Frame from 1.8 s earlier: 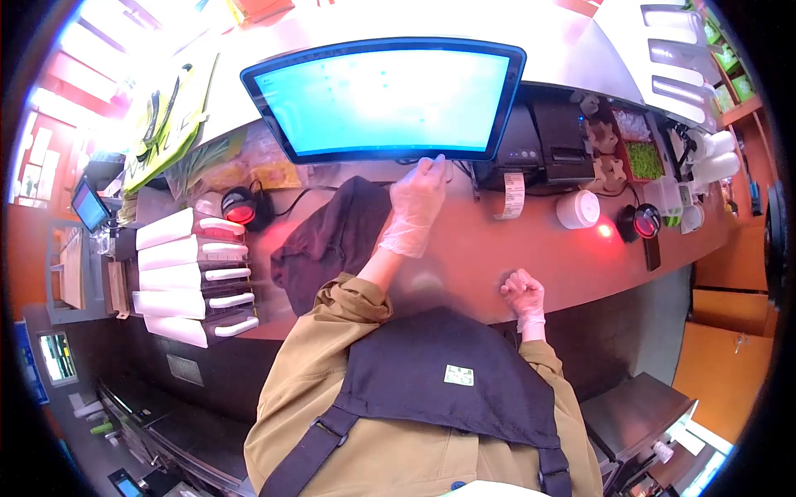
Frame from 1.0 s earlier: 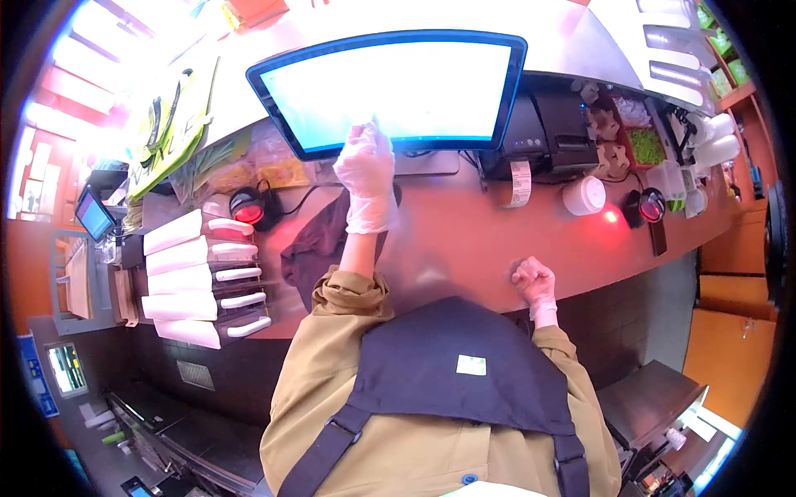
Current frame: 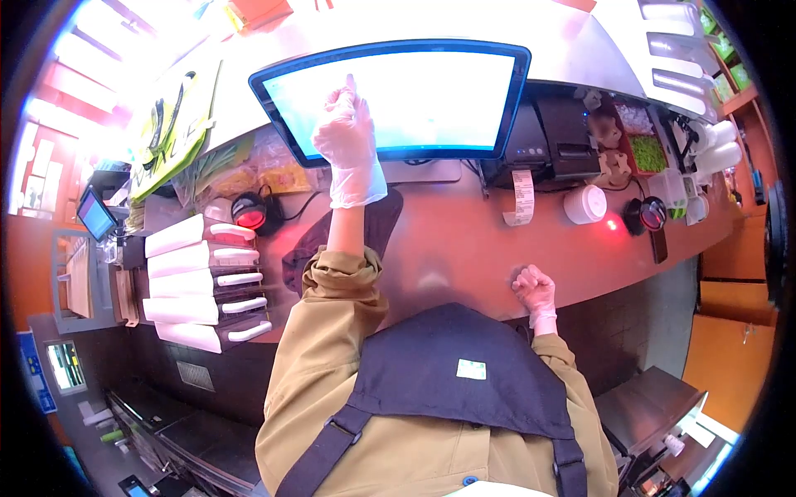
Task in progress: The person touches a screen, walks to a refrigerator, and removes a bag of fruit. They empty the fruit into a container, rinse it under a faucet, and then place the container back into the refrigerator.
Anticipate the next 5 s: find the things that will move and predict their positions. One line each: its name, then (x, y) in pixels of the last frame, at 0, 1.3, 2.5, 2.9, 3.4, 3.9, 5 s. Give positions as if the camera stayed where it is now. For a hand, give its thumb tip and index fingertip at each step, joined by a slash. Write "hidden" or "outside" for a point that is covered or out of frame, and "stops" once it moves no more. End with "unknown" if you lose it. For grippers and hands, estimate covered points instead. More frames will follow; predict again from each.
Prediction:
left hand: (357, 97)/(348, 76) (358, 118)/(353, 99) (374, 127)/(370, 103) (374, 129)/(368, 105) (380, 135)/(378, 113) (400, 168)/(401, 158) (386, 182)/(390, 167)

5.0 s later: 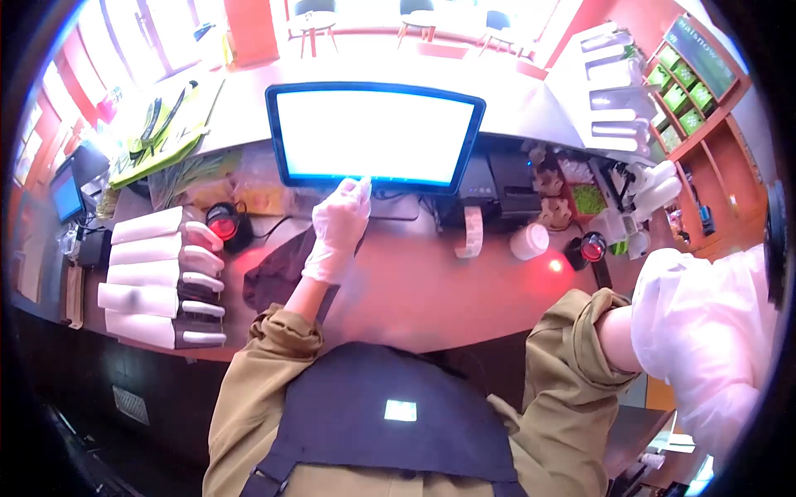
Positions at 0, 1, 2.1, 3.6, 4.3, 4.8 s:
left hand: (364, 192)/(369, 180) (360, 165)/(361, 154) (372, 151)/(370, 144) (371, 160)/(373, 146) (366, 165)/(368, 150) (366, 163)/(367, 150)
right hand: (695, 389)/(698, 356) (498, 270)/(494, 286) (476, 312)/(475, 325) stops

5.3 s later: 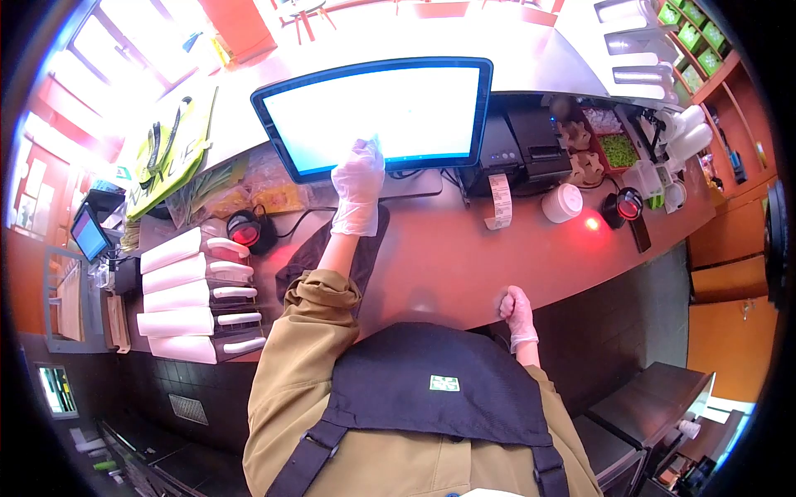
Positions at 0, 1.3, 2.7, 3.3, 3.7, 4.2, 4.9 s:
left hand: (374, 151)/(373, 136) (376, 149)/(376, 136) (436, 154)/(437, 147) (454, 160)/(458, 154) (446, 168)/(449, 162) (401, 173)/(402, 169) (391, 157)/(391, 147)

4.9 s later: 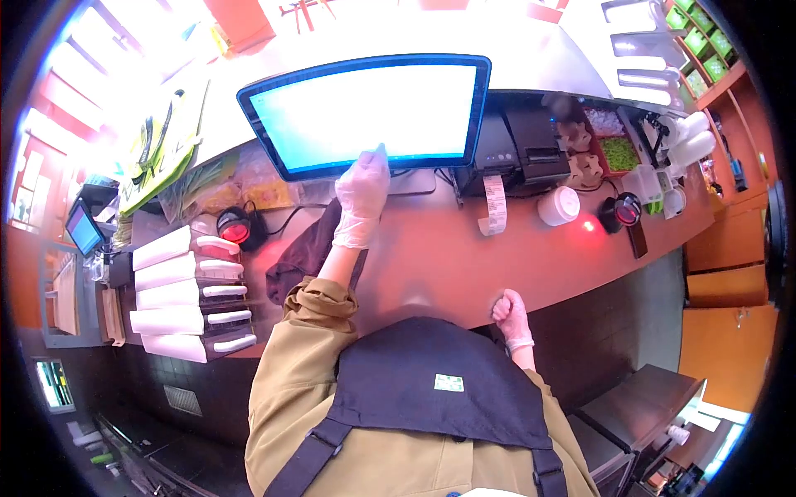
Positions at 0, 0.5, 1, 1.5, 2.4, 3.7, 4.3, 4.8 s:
left hand: (381, 157)/(381, 148) (415, 138)/(421, 120) (410, 135)/(413, 119) (434, 154)/(434, 147) (420, 179)/(423, 172) (394, 179)/(394, 176) (424, 226)/(428, 222) (569, 293)/(569, 290)
right hand: (509, 288)/(513, 310) (508, 289)/(512, 308) (509, 289)/(513, 309) (509, 288)/(513, 309) (508, 289)/(512, 309) (509, 288)/(513, 307) (511, 291)/(512, 309) (578, 349)/(573, 359)

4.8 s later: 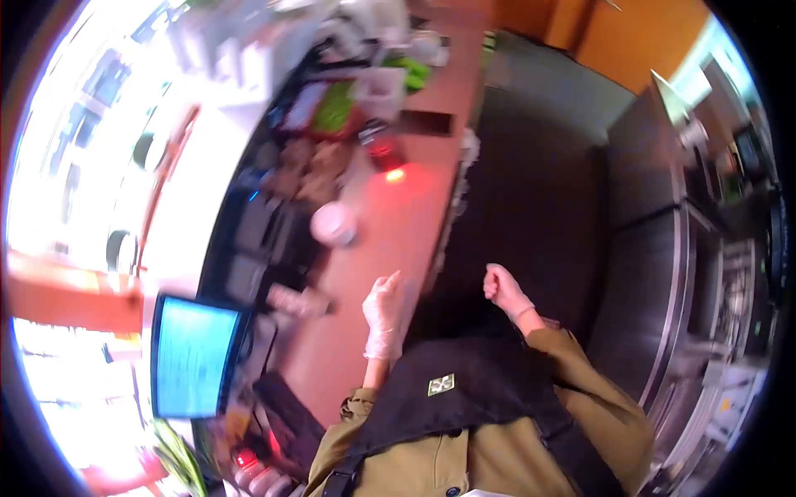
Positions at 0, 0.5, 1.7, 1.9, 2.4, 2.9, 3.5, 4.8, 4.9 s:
left hand: (398, 274)/(398, 271) (529, 120)/(521, 124) (656, 17)/(659, 26) (677, 35)/(680, 41) (680, 14)/(680, 9) (697, 28)/(699, 28) (742, 103)/(742, 103) unknown
right hand: (490, 267)/(495, 280) (592, 165)/(583, 171) (654, 22)/(652, 24) (672, 37)/(671, 38) (675, 13)/(675, 13) (693, 27)/(692, 29) unknown

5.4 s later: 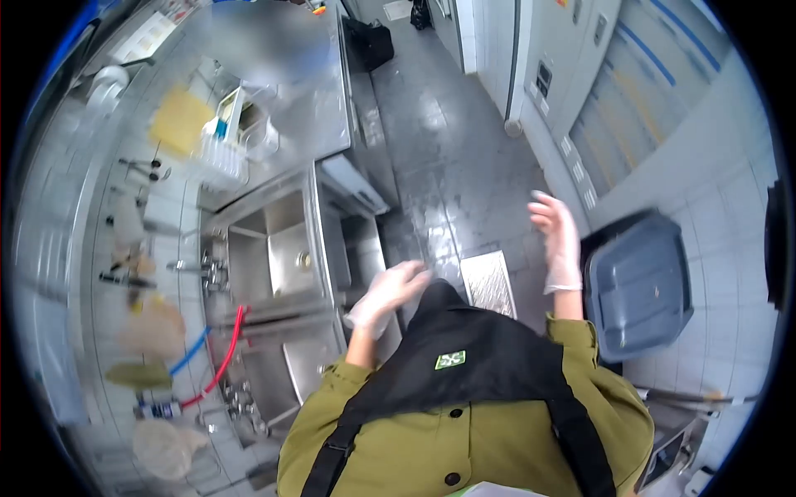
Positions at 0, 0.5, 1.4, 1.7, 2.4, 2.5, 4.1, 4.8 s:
stainless steel under-counter fridge door: (368, 118) (368, 118) (362, 98) (379, 99) (443, 86) (436, 81) (353, 33) hidden
stainless steel under-counter fridge door: (356, 75) (356, 75) (352, 65) (350, 62) (371, 46) (371, 42) (350, 31) hidden
left hand: (427, 276)/(422, 267) (376, 51)/(382, 54) (341, 45)/(341, 50) (373, 38)/(378, 43) (431, 48)/(437, 58) (429, 44)/(436, 51) (361, 31)/(361, 35) outside
right hand: (557, 201)/(539, 196) (443, 18)/(438, 24) (348, 20)/(347, 24) (339, 33)/(338, 39) (385, 18)/(385, 18) (386, 17)/(385, 16) outside/(392, 1) outside

